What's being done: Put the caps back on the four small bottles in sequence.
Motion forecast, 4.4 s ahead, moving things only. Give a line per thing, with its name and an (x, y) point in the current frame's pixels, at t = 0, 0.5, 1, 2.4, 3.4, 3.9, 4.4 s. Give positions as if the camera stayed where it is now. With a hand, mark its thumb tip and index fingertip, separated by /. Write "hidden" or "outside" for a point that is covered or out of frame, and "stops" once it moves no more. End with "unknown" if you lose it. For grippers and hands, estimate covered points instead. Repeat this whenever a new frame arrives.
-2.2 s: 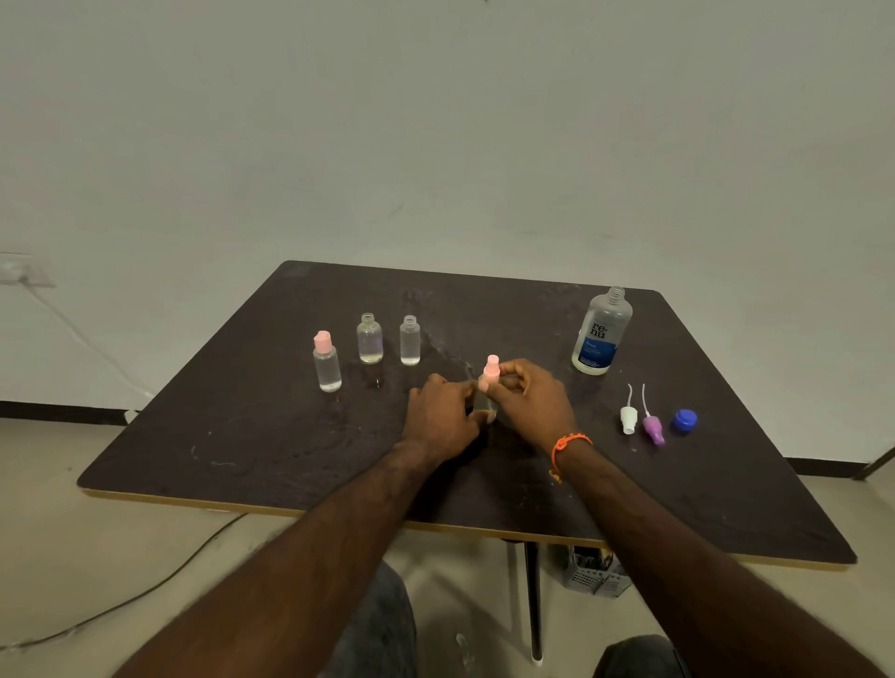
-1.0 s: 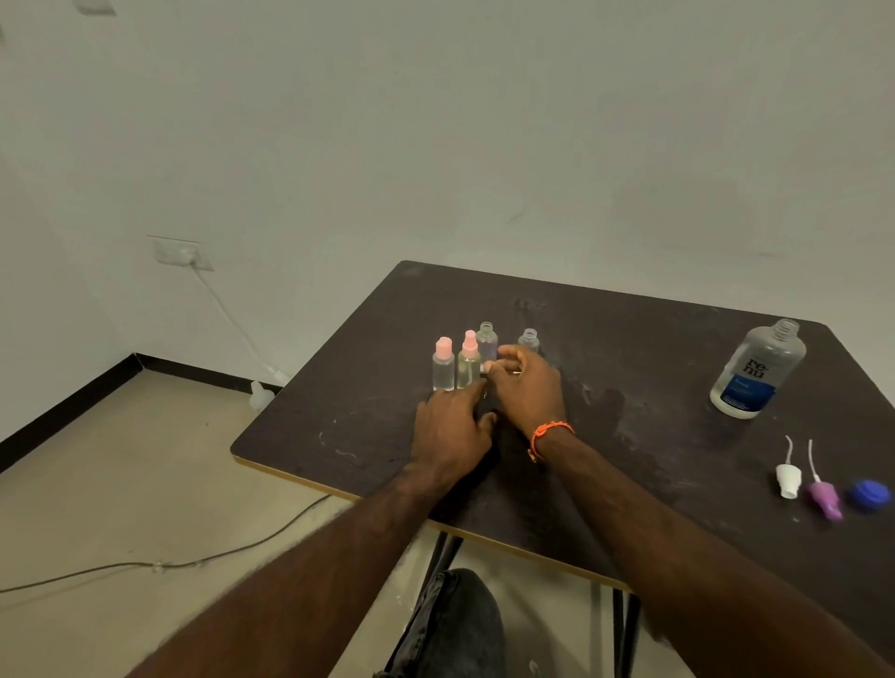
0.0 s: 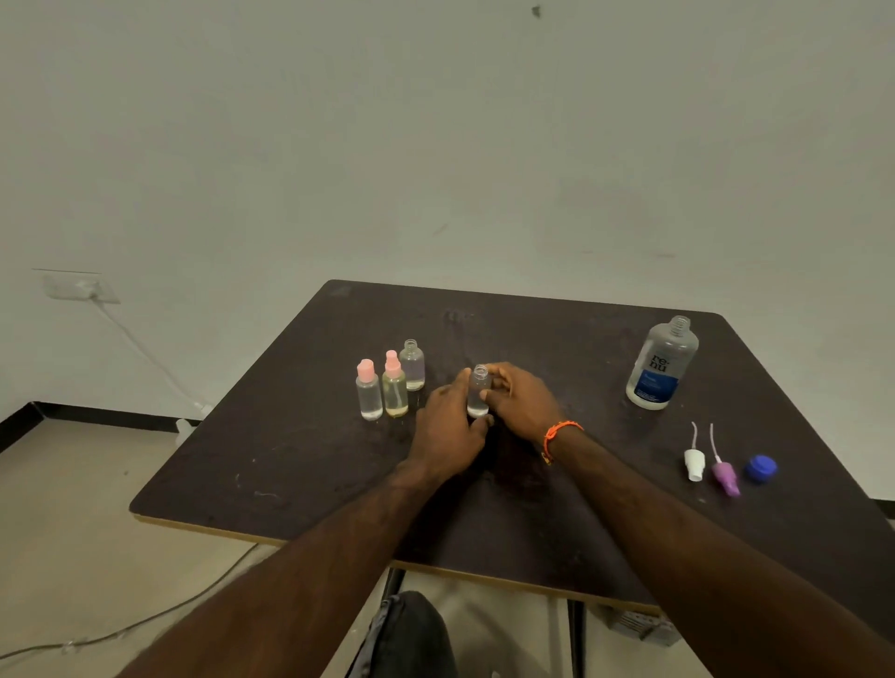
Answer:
small slim clear bottle: (478, 393) (549, 451) (548, 452) (547, 447) stops
white spray cap with tube: (695, 463) (695, 463) hidden (571, 365) (552, 417) stops
left hand: (487, 416)/(475, 372) (553, 452)/(546, 420) (558, 453)/(546, 421) (549, 456)/(542, 429) (549, 461)/(535, 452) (551, 461)/(538, 447) (555, 460)/(539, 445)
right hand: (488, 395)/(481, 373) (593, 450)/(577, 424) (674, 459)/(682, 457) (567, 369)/(573, 357) (530, 429)/(564, 391) (537, 426)/(552, 378) (542, 420)/(561, 399)

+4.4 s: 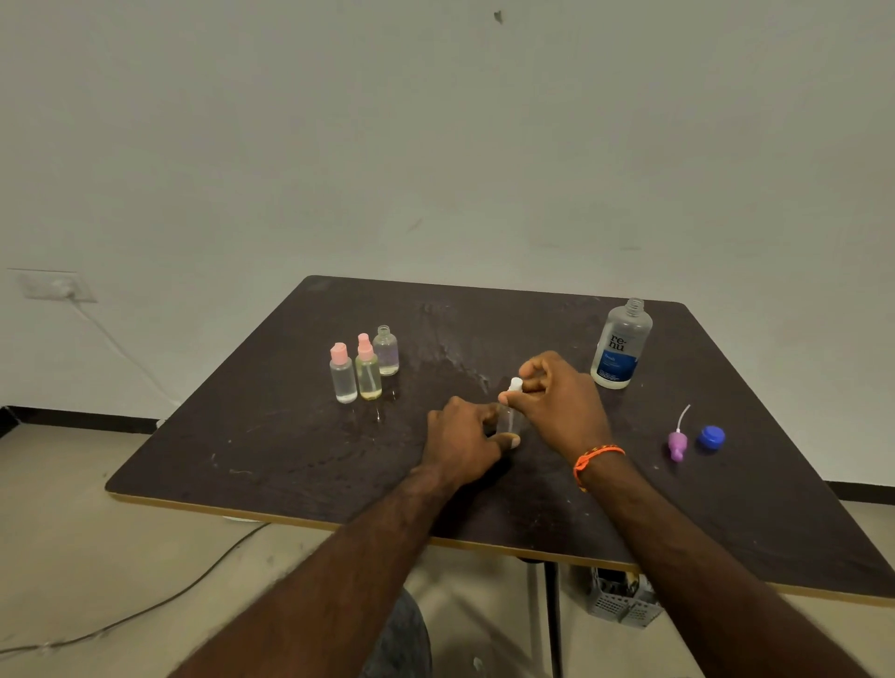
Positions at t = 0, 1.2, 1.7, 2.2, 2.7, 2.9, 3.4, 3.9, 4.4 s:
small slim clear bottle: (509, 419) (397, 374) stops
small round purple-tinted bottle: (387, 352) (387, 352) (387, 352) (416, 353) (515, 407) (535, 429) (546, 429) stops
white spray cap with tube: (515, 386) (393, 348) stops
purple spray cap with tube: (677, 443) (677, 443) (677, 443) (677, 443) (677, 443) (677, 443) (670, 427) (663, 411) (594, 353)
left hand: (519, 433)/(505, 421) (418, 407)/(390, 374) (418, 409)/(414, 387) (431, 419)/(431, 389) (495, 444)/(481, 396) (541, 461)/(526, 403) (558, 441)/(540, 398) (558, 442)/(539, 401) (558, 442)/(545, 411)
right hand: (505, 394)/(522, 374) (401, 371)/(396, 350) (415, 345)/(395, 319) (411, 362)/(397, 342) (510, 420)/(512, 387) (529, 442)/(539, 409) (658, 424)/(678, 416) (646, 406)/(655, 410) (578, 355)/(582, 366)

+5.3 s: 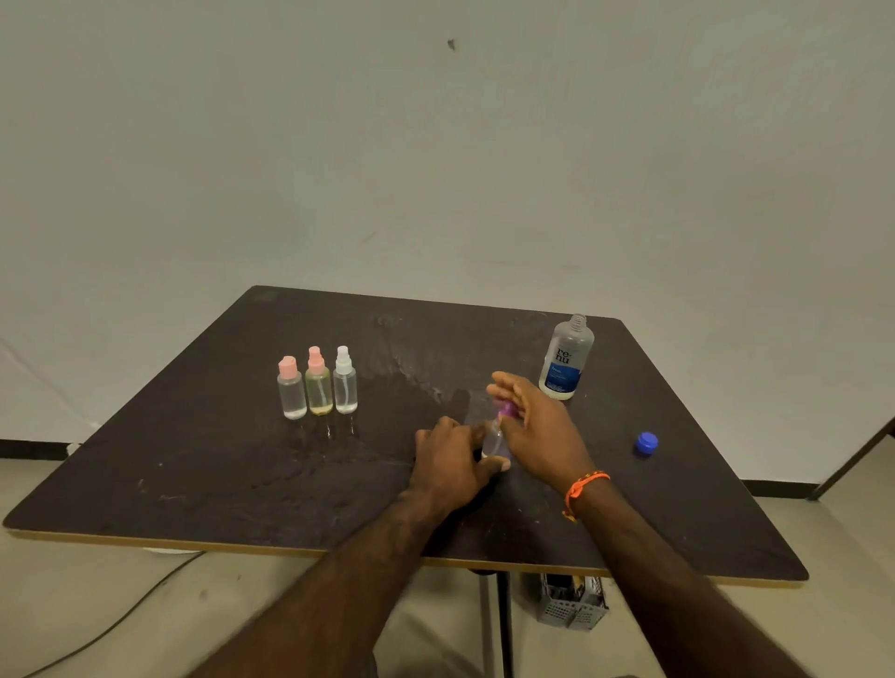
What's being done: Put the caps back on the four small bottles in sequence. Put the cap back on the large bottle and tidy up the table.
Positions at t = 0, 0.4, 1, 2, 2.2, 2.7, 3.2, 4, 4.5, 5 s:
small round purple-tinted bottle: (495, 443) (496, 444) (498, 443) (414, 404) (387, 390) (378, 387) stops
purple spray cap with tube: (506, 410) (506, 409) (507, 408) (417, 373) (387, 360) (377, 355) stops
large clear bottle with blue label: (566, 359) (566, 359) (566, 359) (566, 359) (566, 359) (566, 359) (566, 359) (560, 363) (495, 413) (486, 424)
left hand: (508, 455)/(488, 449) (510, 456)/(490, 450) (509, 456)/(490, 444) (420, 431)/(402, 392) (399, 434)/(385, 385) (403, 433)/(406, 400) (524, 429)/(503, 369) (557, 377)/(557, 345) (500, 432)/(488, 383) (505, 434)/(487, 399)
right hand: (498, 415)/(501, 375) (490, 418)/(505, 373) (500, 413)/(508, 381) (411, 392)/(419, 383) (387, 380)/(397, 371) (413, 388)/(424, 375) (564, 414)/(579, 390) (566, 388)/(574, 348) (495, 437)/(510, 384) (538, 463)/(543, 425)

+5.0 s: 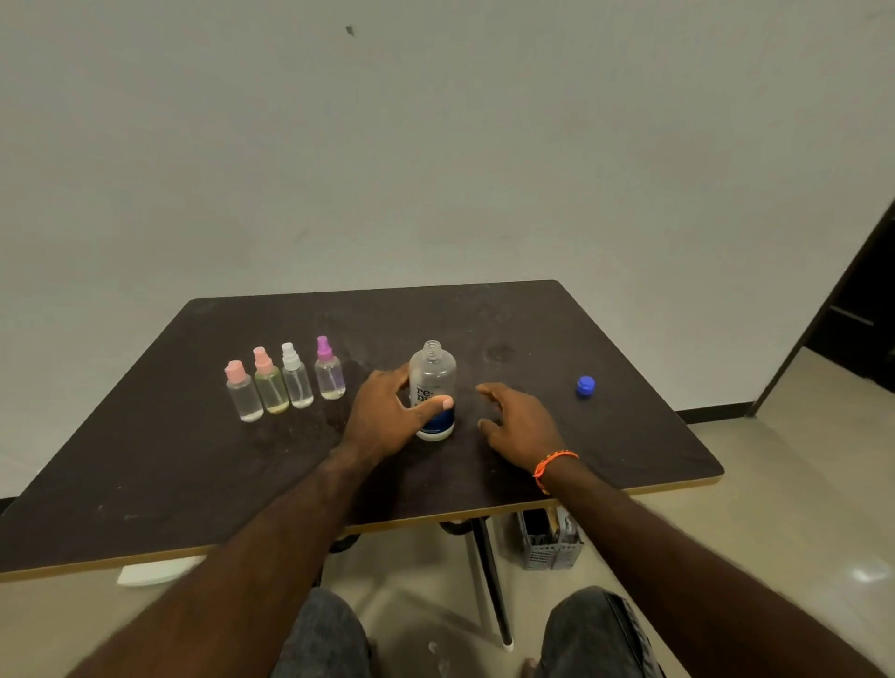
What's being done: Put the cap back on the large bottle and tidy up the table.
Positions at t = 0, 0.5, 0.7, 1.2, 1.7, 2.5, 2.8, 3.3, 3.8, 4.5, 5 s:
blue screw cap: (585, 384) (568, 378) (562, 375) (430, 337) stops
right hand: (487, 419)/(488, 385) (579, 390)/(575, 380) (561, 382)/(562, 368) (430, 343)/(426, 323) (411, 346)/(437, 337) (429, 350)/(418, 317) (408, 347)/(427, 312) (399, 351)/(419, 320) (400, 352)/(421, 321) (423, 354)/(415, 317) (417, 349)/(424, 312)

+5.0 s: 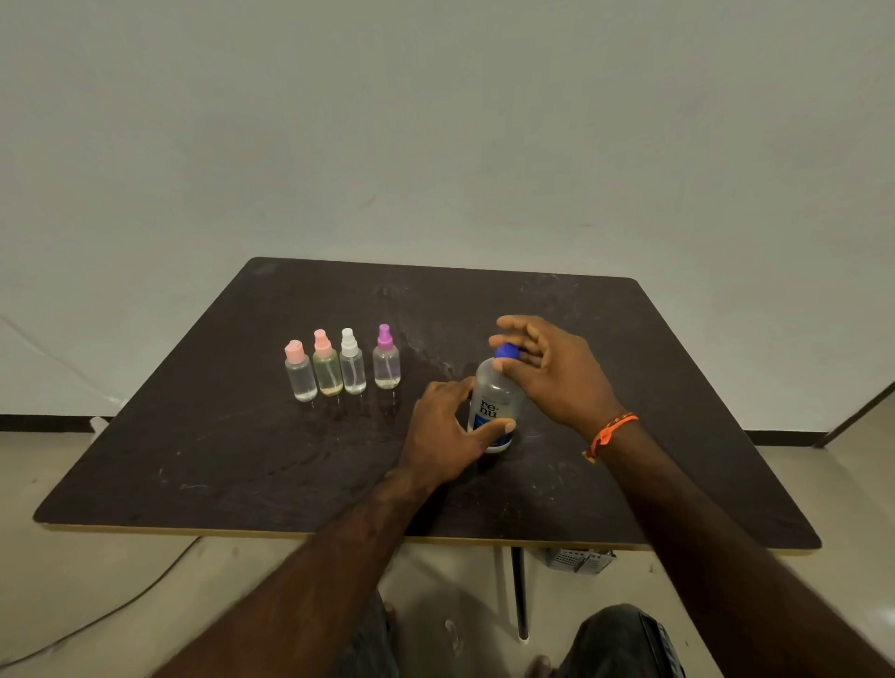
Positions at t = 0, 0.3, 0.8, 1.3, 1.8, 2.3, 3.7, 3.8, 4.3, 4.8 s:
small clear bottle with wide pink cap: (301, 373) (301, 373) (301, 373) (301, 373) (301, 373) (301, 373) (331, 278) stops
small yellowish bottle with pink spray top: (327, 365) (327, 365) (327, 365) (327, 365) (327, 365) (327, 365) (349, 275) stops
small slim clear bottle: (352, 370) (352, 370) (352, 370) (352, 370) (352, 370) (352, 370) (367, 280) (366, 274) stops
small round purple-tinted bottle: (386, 366) (386, 366) (386, 366) (386, 366) (386, 366) (386, 366) (386, 280) stops
white spray cap with tube: (348, 340) (348, 340) (348, 340) (348, 340) (348, 340) (348, 340) (365, 256) (364, 251) stops
purple spray cap with tube: (385, 335) (385, 335) (385, 335) (385, 335) (385, 335) (385, 335) (384, 258) (383, 253) stops
blue screw cap: (508, 352) (507, 354) (544, 349) (609, 351) stops
large clear bottle with blue label: (495, 403) (495, 400) (531, 396) (587, 395) stops
left hand: (509, 421)/(488, 380) (503, 423)/(495, 388) (543, 424)/(528, 373) (595, 431)/(570, 363) (405, 410)/(380, 362) (320, 393)/(273, 368) (351, 295)/(350, 283) (350, 289)/(351, 277) (353, 289)/(329, 256) (368, 339)/(330, 291)
right hand: (493, 362)/(504, 320) (468, 400)/(500, 345) (533, 411)/(543, 367) (589, 397)/(653, 351) (418, 400)/(431, 350) (382, 393)/(412, 334) (365, 288)/(368, 275) (364, 283)/(367, 269) (365, 281)/(393, 248) (403, 325)/(418, 290)

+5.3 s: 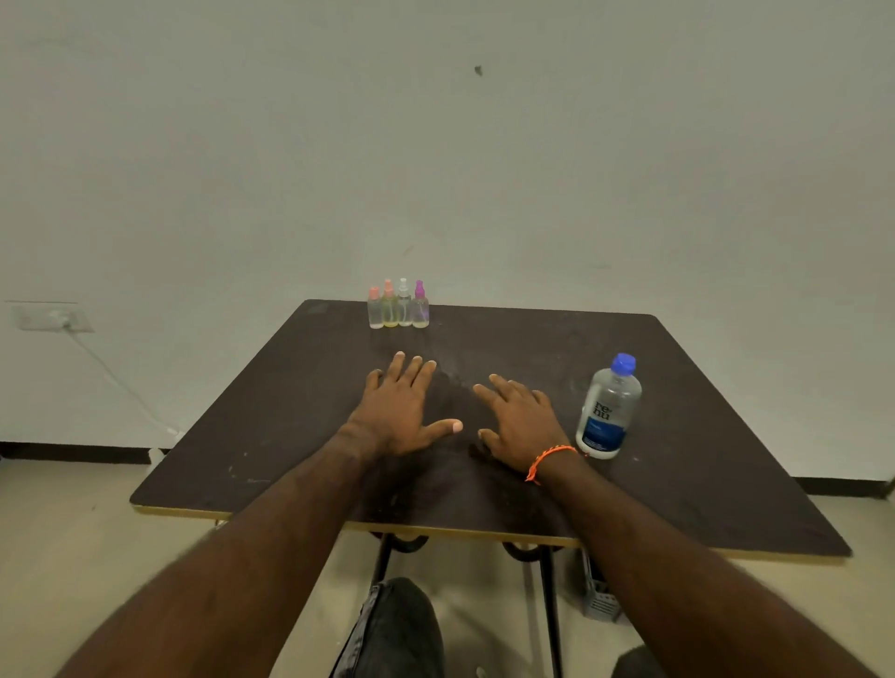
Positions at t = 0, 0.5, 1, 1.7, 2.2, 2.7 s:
blue screw cap: (624, 363) (624, 363) (622, 362) (610, 291) (602, 265) (603, 273)
large clear bottle with blue label: (608, 411) (608, 411) (609, 411) (602, 337) (595, 298) (596, 304)
left hand: (460, 419)/(429, 360) (556, 467)/(544, 380) (612, 425)/(593, 365) (607, 335)/(602, 304) (577, 316)/(588, 284) (581, 330)/(576, 295)
right hand: (482, 431)/(480, 382) (599, 466)/(606, 450) (606, 439)/(635, 383) (599, 352)/(624, 305) (596, 312)/(608, 280) (594, 328)/(618, 294)

